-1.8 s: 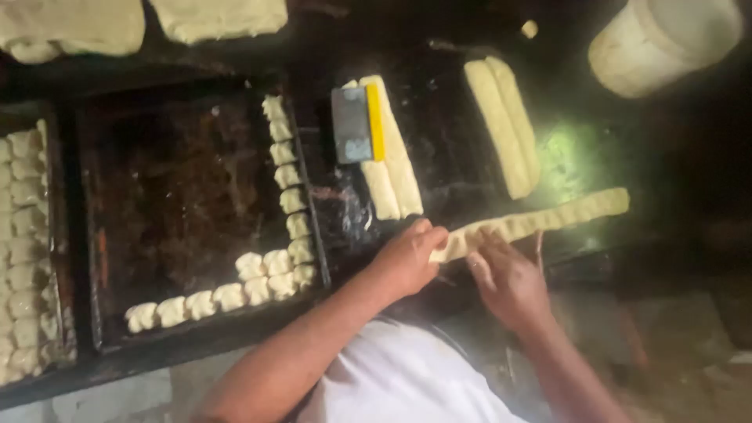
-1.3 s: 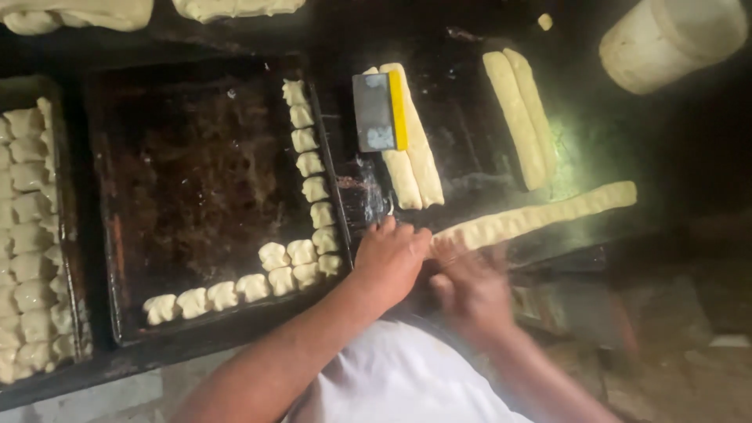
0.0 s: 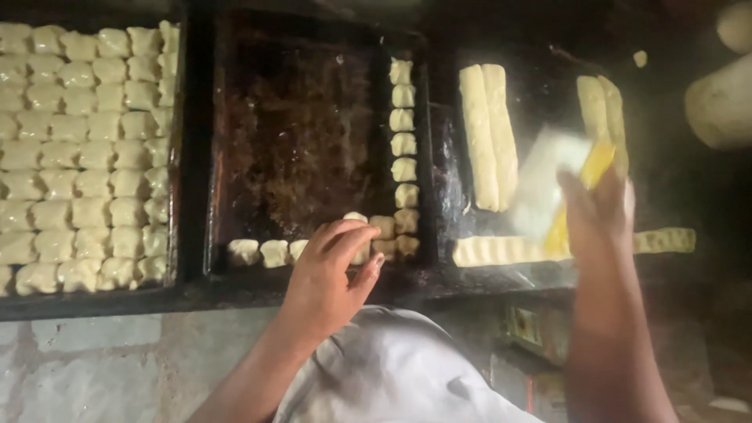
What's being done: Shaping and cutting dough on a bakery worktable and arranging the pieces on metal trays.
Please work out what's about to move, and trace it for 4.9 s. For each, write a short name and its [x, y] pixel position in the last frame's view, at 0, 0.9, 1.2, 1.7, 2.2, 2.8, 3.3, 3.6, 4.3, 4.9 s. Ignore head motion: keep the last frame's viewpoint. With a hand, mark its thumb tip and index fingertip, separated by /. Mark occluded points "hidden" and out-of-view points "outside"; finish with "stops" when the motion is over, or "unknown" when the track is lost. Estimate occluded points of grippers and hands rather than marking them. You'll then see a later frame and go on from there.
metal dough scraper with yellow handle: [559, 188] [554, 252] [631, 253] [690, 250] [506, 143] [491, 144] stops
small dough piece: hidden [430, 259] [430, 259] [430, 259] [438, 262] [453, 229] [476, 234] [478, 231] [456, 236] [442, 240]
left hand: [382, 259]/[376, 232] [439, 255]/[441, 233] [454, 263]/[457, 234] [453, 266]/[453, 230] [468, 263]/[467, 236] [468, 236]/[481, 231] [510, 253]/[495, 256] [512, 263]/[500, 223] [464, 254]/[463, 238] [304, 251]/[289, 216]
right hand: [555, 174]/[572, 165] [554, 236]/[567, 224] [621, 234]/[635, 229] [690, 221]/[700, 214] [521, 200]/[510, 180] [496, 252]/[502, 234] [511, 224]/[494, 215] [497, 234]/[497, 222] [485, 246]/[480, 218] [442, 247]/[439, 224]

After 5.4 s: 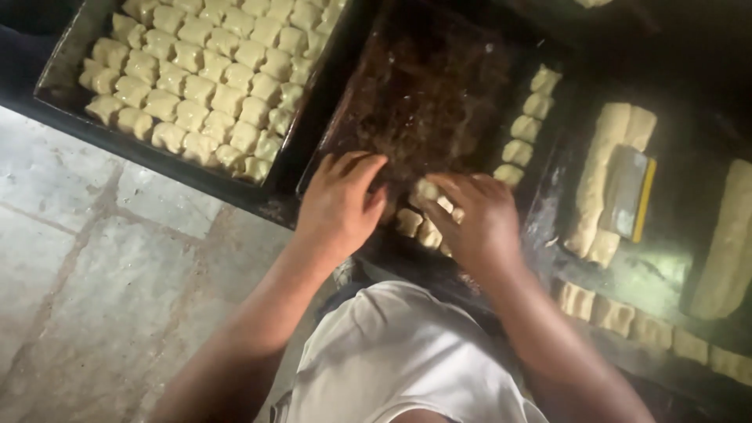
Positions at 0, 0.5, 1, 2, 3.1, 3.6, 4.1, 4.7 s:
small dough piece: [425, 190] [415, 201] [407, 196] [427, 190] stops
small dough piece: [576, 301] [576, 301] [576, 301] [577, 297] [494, 229] [453, 232] [502, 258] [530, 232]
left hand: [383, 187]/[381, 158] [411, 203]/[412, 201] [403, 197]/[413, 193] [601, 307]/[606, 302] [502, 248]/[505, 234] [475, 242]/[476, 216] [525, 270]/[526, 248] [548, 240]/[550, 224]
right hand: [428, 206]/[433, 177] [558, 239]/[558, 224] [613, 295]/[615, 285] [599, 315]/[616, 305] [525, 273]/[525, 263] outside outside [556, 305]/[551, 298]

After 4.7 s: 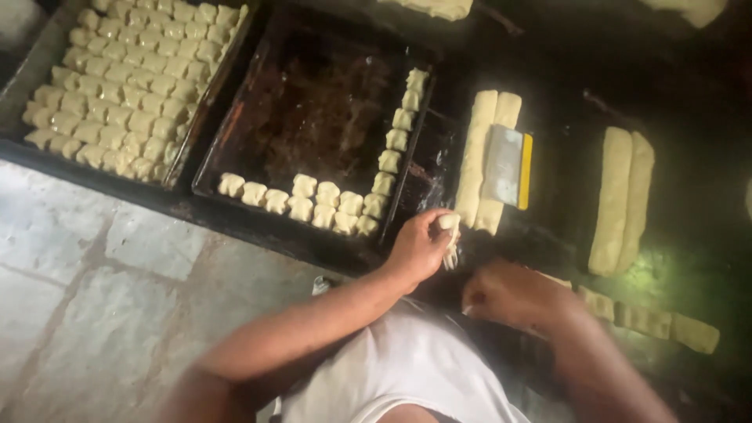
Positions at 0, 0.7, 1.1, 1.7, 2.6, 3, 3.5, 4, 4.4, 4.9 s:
small dough piece: [450, 231] [454, 237] [425, 194] [430, 223] [308, 189] [317, 200] [307, 198] stops
small dough piece: [525, 288] [525, 288] [525, 288] [525, 288] [525, 288] [525, 288] [522, 289] [519, 289] [489, 266] [521, 276]
left hand: [452, 232]/[454, 218] [457, 241]/[455, 231] [425, 202]/[431, 187] [433, 240]/[438, 227] [289, 194]/[298, 183] [307, 203]/[319, 194] [301, 192]/[309, 193] [411, 239]/[416, 215] [487, 272]/[497, 269] [523, 291]/[511, 287]
right hand: [469, 293]/[468, 287] [447, 269]/[461, 256] [455, 299]/[455, 286] [451, 242]/[444, 236] [345, 203]/[334, 180] [350, 216]/[345, 192] [484, 232]/[482, 222] [533, 298]/[536, 288] [497, 292]/[510, 272] [523, 278]/[519, 262]

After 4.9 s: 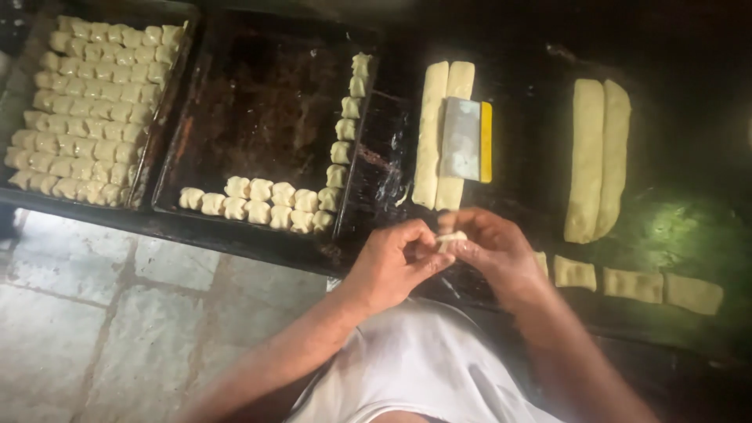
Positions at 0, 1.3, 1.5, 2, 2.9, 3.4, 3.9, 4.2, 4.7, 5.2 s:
small dough piece: [450, 240] [432, 248] [399, 228] [337, 213] [202, 174] [226, 188] [218, 190] [220, 183] stops
small dough piece: [539, 266] [539, 266] [539, 266] [539, 266] [539, 266] [539, 266] [539, 266] [515, 254] [421, 245] [416, 245]
left hand: [447, 256]/[435, 253] [439, 255]/[441, 240] [399, 230]/[402, 213] [336, 218]/[347, 202] [184, 179]/[182, 167] [217, 187]/[230, 181] [212, 182]/[220, 171] [360, 233]/[368, 205] [413, 227]/[430, 227] [407, 256]/[394, 252]
right hand: [456, 241]/[454, 226] [452, 281]/[454, 279] [436, 302]/[430, 293] [363, 247]/[356, 226] [249, 166]/[239, 155] [402, 194]/[404, 187] [582, 261]/[578, 236] [522, 281]/[530, 264] [428, 267]/[433, 245] [448, 240]/[452, 235]

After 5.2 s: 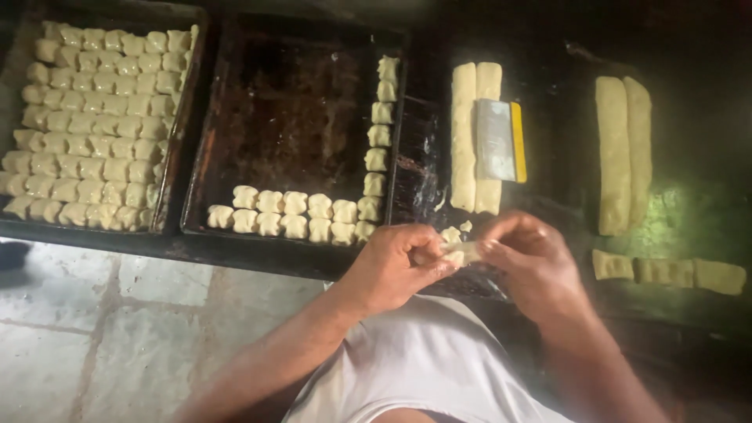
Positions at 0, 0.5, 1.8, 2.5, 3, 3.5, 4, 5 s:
small dough piece: [461, 253] [434, 241] [424, 216] [314, 165] [209, 191] [223, 186] [234, 188] [234, 188]
small dough piece: [612, 266] [612, 266] [612, 266] hidden hidden hidden [602, 263] [425, 219]
left hand: [454, 264]/[439, 260] [419, 250]/[411, 250] [374, 222]/[365, 175] [179, 222]/[167, 202] [197, 221]/[186, 205] [248, 207]/[239, 203] [412, 234]/[411, 224] [424, 233]/[430, 198]
right hand: [486, 245]/[489, 241] [476, 252]/[474, 219] [442, 212]/[437, 207] [326, 172]/[332, 151] [245, 190]/[247, 156] [484, 178]/[479, 170] [619, 270]/[625, 259] [468, 251]/[460, 239]

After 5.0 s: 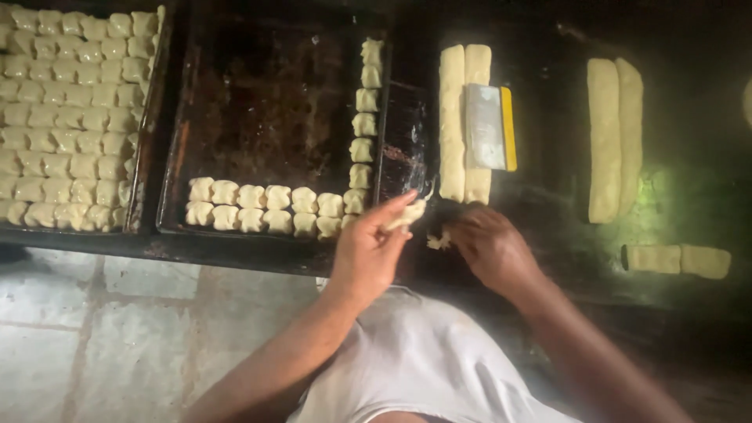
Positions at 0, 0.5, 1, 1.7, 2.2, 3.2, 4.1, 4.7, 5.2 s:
small dough piece: [408, 215] [453, 226] [460, 227] [460, 226] [482, 232] [445, 221] [411, 207] [334, 180] [348, 181]
left hand: [408, 229]/[414, 192] [449, 232]/[455, 216] [462, 234]/[466, 226] [446, 216]/[459, 209] [472, 255]/[453, 241] [449, 232]/[462, 220] [265, 197]/[261, 169] [317, 181]/[315, 160] [346, 170]/[347, 170]
right hand: [455, 246]/[446, 233] [474, 260]/[463, 241] [492, 253]/[486, 247] [465, 246]/[470, 224] [494, 232]/[483, 215] [468, 248]/[460, 240] [411, 222]/[410, 198] [379, 188]/[372, 170] [459, 240]/[456, 229]

